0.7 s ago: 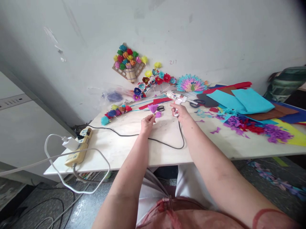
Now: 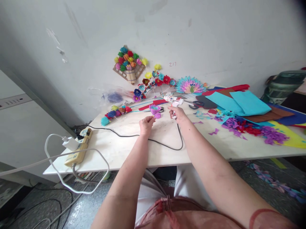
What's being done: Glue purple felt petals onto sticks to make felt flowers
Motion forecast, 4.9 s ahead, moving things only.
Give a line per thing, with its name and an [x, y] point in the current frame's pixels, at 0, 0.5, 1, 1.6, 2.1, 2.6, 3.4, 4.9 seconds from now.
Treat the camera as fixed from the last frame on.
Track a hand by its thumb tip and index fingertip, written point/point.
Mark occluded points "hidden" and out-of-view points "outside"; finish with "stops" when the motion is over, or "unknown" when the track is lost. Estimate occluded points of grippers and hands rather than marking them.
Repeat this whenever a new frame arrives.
white hot glue gun: [175, 101] [174, 101] [171, 103] [171, 103] [169, 104] [169, 104] [164, 108] [161, 109]
purple felt flower on a stick: [154, 110] [150, 109] [145, 110] [147, 109] [144, 109] stops
left hand: [156, 118]/[154, 117] [153, 116]/[151, 118] [151, 115]/[149, 117] stops
right hand: [168, 107]/[171, 108] [167, 108]/[170, 109] [165, 110]/[169, 113] [166, 110]/[168, 113] [164, 111]/[168, 114] [164, 113]/[169, 117] [162, 117]/[167, 119] [158, 117]/[160, 114]

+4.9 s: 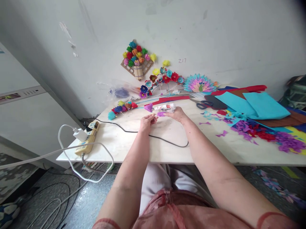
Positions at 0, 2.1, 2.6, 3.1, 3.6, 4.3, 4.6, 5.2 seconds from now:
white hot glue gun: [167, 107] hidden [175, 102] [176, 113] [181, 114] stops

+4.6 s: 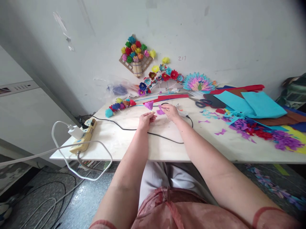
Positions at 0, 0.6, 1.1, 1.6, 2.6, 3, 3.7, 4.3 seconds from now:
purple felt flower on a stick: [149, 106] [153, 106] [155, 107] stops
left hand: [155, 112]/[154, 114] [157, 113]/[157, 115] [160, 114]/[159, 116] stops
right hand: [162, 109]/[159, 107] [161, 107]/[163, 105] [161, 108]/[162, 104] [160, 108]/[161, 104] [161, 107]/[161, 103] [161, 106]/[162, 102] [164, 103]/[165, 109] [161, 111]/[158, 112]

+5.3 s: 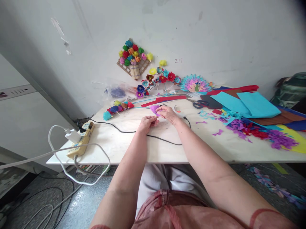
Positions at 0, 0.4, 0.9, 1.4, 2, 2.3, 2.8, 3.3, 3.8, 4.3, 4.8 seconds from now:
right hand: [159, 113]/[156, 112] [159, 113]/[156, 111] [158, 111]/[156, 110] [159, 109]/[157, 106] [158, 108]/[161, 112] [158, 111]/[159, 113] [159, 111]/[159, 112] [159, 110]/[160, 111] [162, 106]/[159, 111] [159, 108]/[157, 112] [159, 110]/[160, 112]

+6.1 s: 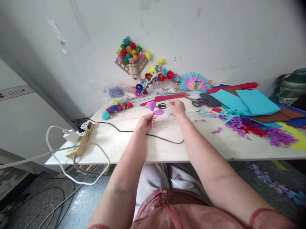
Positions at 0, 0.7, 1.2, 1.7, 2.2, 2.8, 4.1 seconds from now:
white hot glue gun: [169, 113] [171, 111] [173, 104] [169, 98] [167, 101] [166, 102] [168, 98]

